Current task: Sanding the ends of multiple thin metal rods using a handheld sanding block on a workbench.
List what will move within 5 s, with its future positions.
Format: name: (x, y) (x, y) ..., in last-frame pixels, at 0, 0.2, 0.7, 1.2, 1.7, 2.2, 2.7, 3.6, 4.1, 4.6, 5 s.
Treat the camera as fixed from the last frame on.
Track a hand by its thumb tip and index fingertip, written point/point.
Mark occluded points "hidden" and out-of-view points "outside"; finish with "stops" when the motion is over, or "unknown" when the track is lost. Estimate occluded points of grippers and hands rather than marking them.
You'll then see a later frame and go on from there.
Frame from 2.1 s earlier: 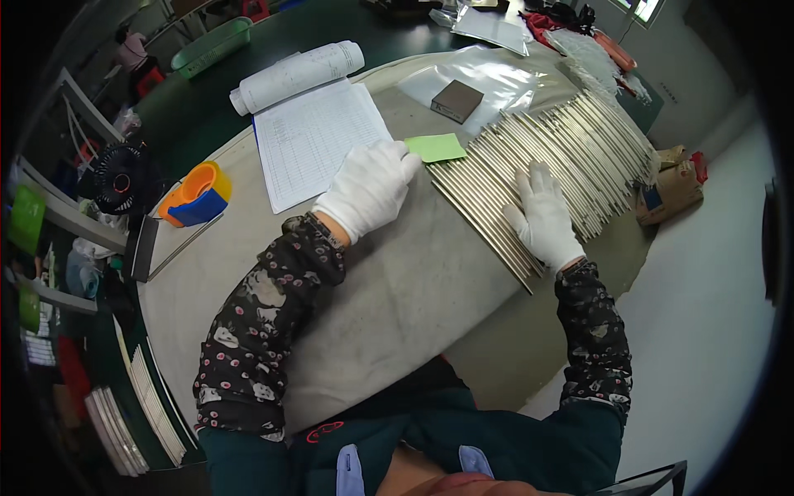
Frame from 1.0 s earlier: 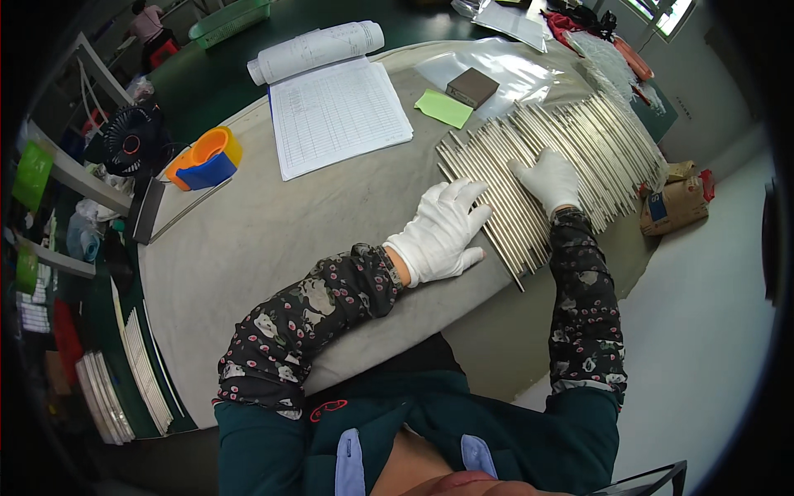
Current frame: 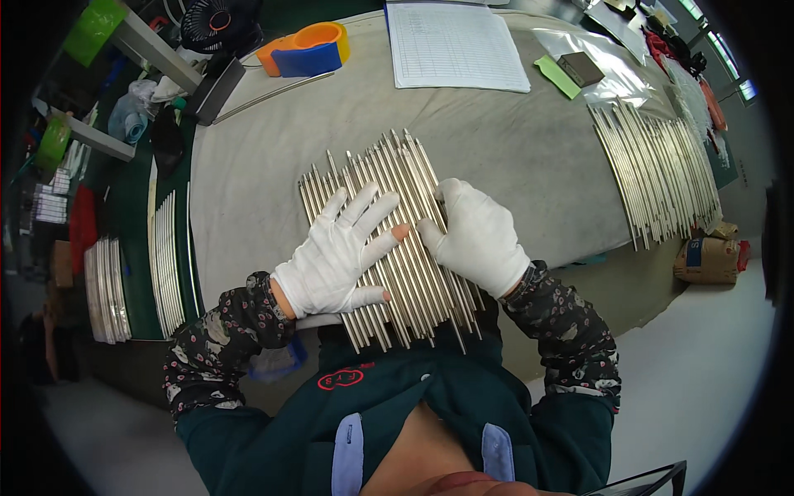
bunch of thin metal rods: (390, 239) (393, 240) (433, 231) (417, 238) (432, 237) (435, 241) (433, 238) (429, 235) (424, 227) (424, 236) (425, 235)
dark brown sanding block: (579, 68) (579, 68) (579, 68) (579, 68) (579, 68) hidden hidden hidden (577, 70) (594, 63) (589, 212)
left hand: (392, 302)/(412, 227) (407, 290)/(431, 214) (456, 280)/(481, 207) (471, 264)/(498, 198) (508, 270)/(533, 206) (469, 165)/(482, 115) unknown
right hand: (427, 220)/(450, 199) (467, 201)/(482, 186) (526, 184)/(532, 179) (517, 203)/(519, 187) (561, 220)/(560, 203) (509, 320)/(550, 263) (551, 299)/(558, 274) (560, 267)/(544, 285) (561, 84)/(581, 64) (584, 48)/(589, 49) (579, 240)/(598, 201)

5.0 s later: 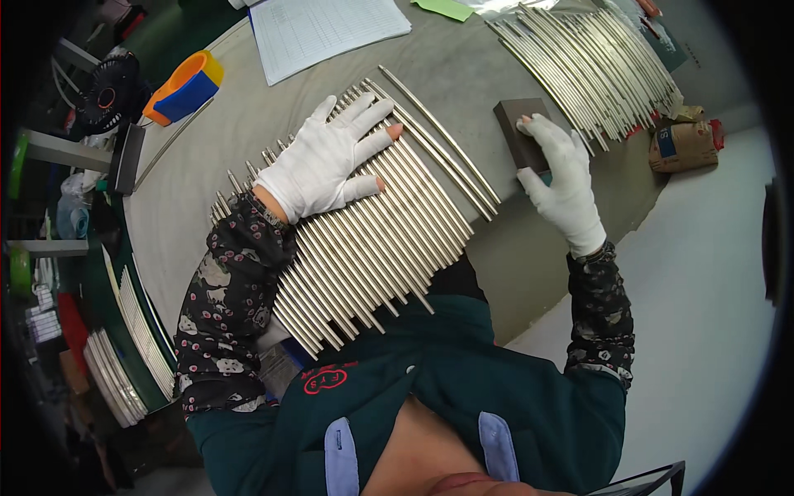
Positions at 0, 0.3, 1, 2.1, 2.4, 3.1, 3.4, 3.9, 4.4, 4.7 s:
dark brown sanding block: (525, 134) (524, 132) (484, 205) (500, 218) (504, 228) (512, 227) (515, 232) (537, 246) (498, 275) (496, 299)
right hand: (522, 169)/(527, 119) (507, 156)/(531, 111) (476, 242)/(472, 189) (489, 253)/(490, 202) (488, 263)/(486, 214) (498, 264)/(500, 215) (506, 272)/(505, 223) (520, 282)/(529, 235) (479, 314)/(480, 266) (487, 333)/(483, 287)

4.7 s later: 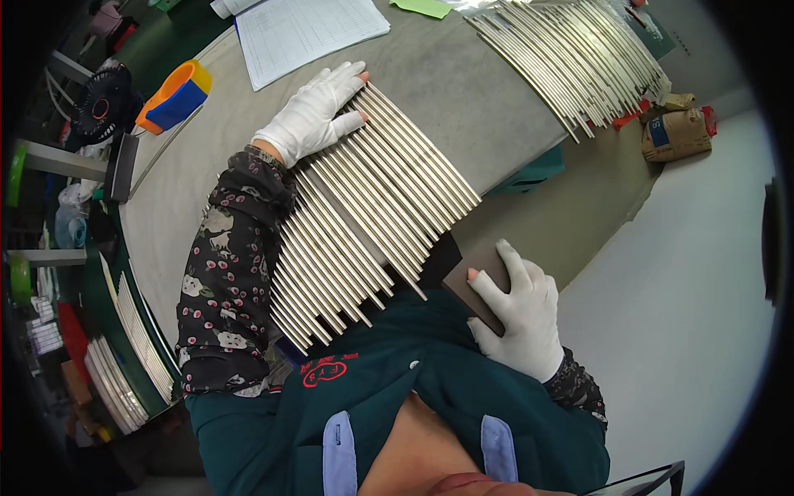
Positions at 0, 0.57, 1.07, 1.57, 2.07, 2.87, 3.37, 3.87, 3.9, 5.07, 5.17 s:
dark brown sanding block: (483, 286) (488, 267) (516, 231) (483, 196) (516, 228) (523, 252) (503, 237) (505, 251) (508, 255) (498, 241) (495, 239)
left hand: (360, 116)/(365, 75) (396, 149)/(400, 93) (421, 139)/(424, 93) (424, 142)/(428, 94) (426, 143)/(426, 95) (424, 147)/(422, 97) unknown
right hand: (480, 324)/(472, 277) (476, 303)/(479, 256) (501, 262)/(513, 214) (476, 229)/(472, 178) (509, 266)/(512, 215) (513, 281)/(515, 235) (496, 275)/(497, 224) (496, 283)/(495, 242) (501, 289)/(500, 250) (491, 281)/(493, 230) (488, 279)/(490, 229)

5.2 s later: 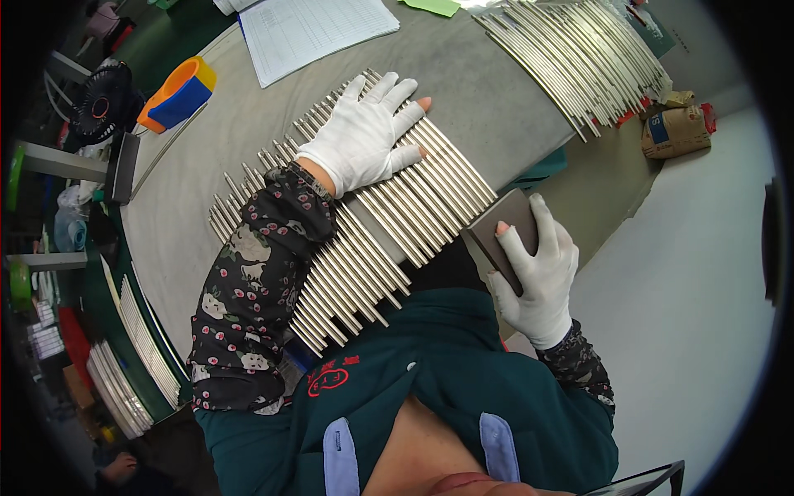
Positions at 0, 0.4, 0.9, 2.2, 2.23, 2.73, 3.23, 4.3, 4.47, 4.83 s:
bunch of thin metal rods: (352, 215) (354, 215) (351, 213) (352, 215) (351, 215) (350, 216) hidden (366, 171) (360, 169) (359, 171)
dark brown sanding block: (505, 237) (468, 195) (509, 251) (488, 250) (486, 250) (449, 217) (503, 278) hidden hidden hidden
left hand: (418, 150)/(418, 97) (423, 149)/(421, 97) (418, 149)/(418, 98) (382, 159)/(374, 101) (381, 159)/(373, 101) (389, 157)/(376, 101) unknown
right hand: (498, 277)/(501, 227) (463, 236)/(454, 186) (503, 289)/(504, 242) (483, 289)/(481, 239) (481, 289)/(479, 239) (444, 254)/(435, 205) (492, 309)/(493, 264) (496, 104)/(497, 64) (486, 103)/(482, 58) (483, 111)/(481, 62)

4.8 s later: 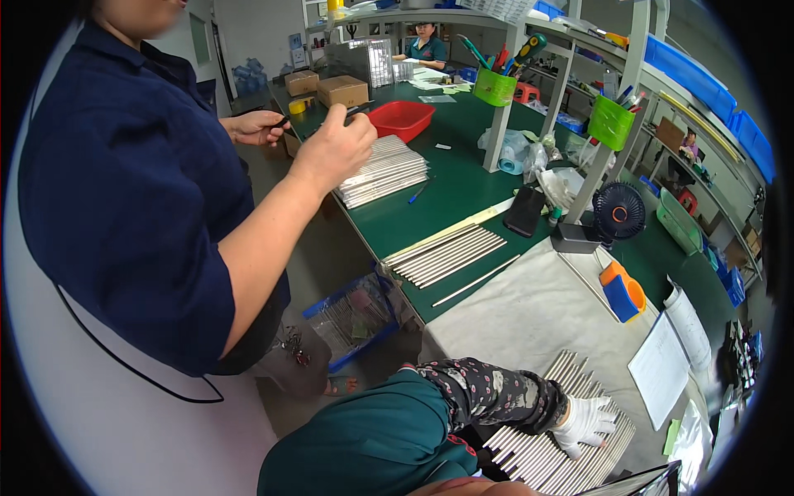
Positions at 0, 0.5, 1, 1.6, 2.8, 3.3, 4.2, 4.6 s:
bunch of thin metal rods: (562, 435) (551, 442) (546, 440) (546, 429) (549, 438) stops
dark brown sanding block: hidden outside outside outside outside (502, 481) outside (520, 484)
left hand: (571, 465)/(601, 447) (567, 465)/(598, 447) (567, 468)/(601, 452) (575, 453)/(605, 444) (577, 388)/(602, 369) (570, 390)/(602, 380) (542, 405)/(578, 396) (539, 418)/(576, 406)
right hand: outside/(632, 487) outside/(621, 493) outside outside outside (490, 487)/(495, 478) outside (483, 490)/(532, 474)

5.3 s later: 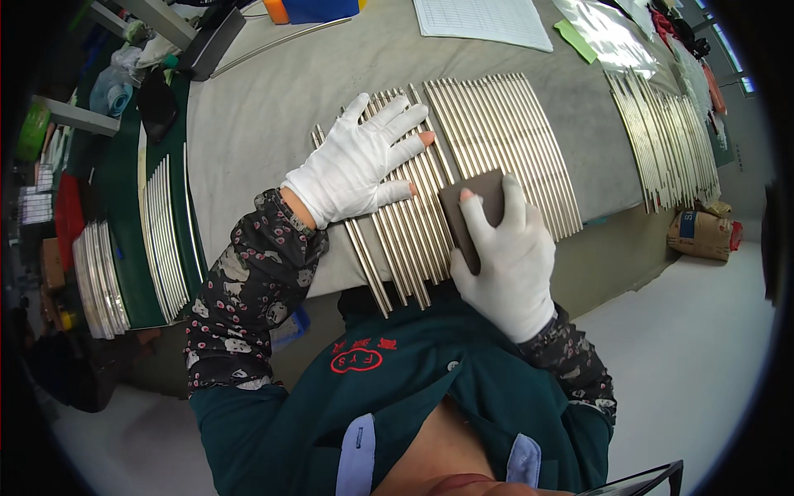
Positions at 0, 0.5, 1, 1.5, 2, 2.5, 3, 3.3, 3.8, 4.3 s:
bunch of thin metal rods: (449, 180) (449, 180) (448, 180) (448, 181) (448, 183) (449, 179) (451, 177) (457, 180) (451, 172) (463, 172)
dark brown sanding block: (478, 216) (479, 246) (477, 237) (457, 181) (475, 237) (458, 196) (566, 236) (582, 237) (573, 225) (599, 226)
right hand: (465, 253)/(470, 195) (471, 286)/(471, 229) (470, 276)/(470, 219) (450, 217)/(451, 160) (464, 271)/(466, 214) (454, 231)/(456, 173) (551, 270)/(577, 214) (563, 265)/(591, 213) (556, 256)/(582, 199) (581, 248)/(611, 206)

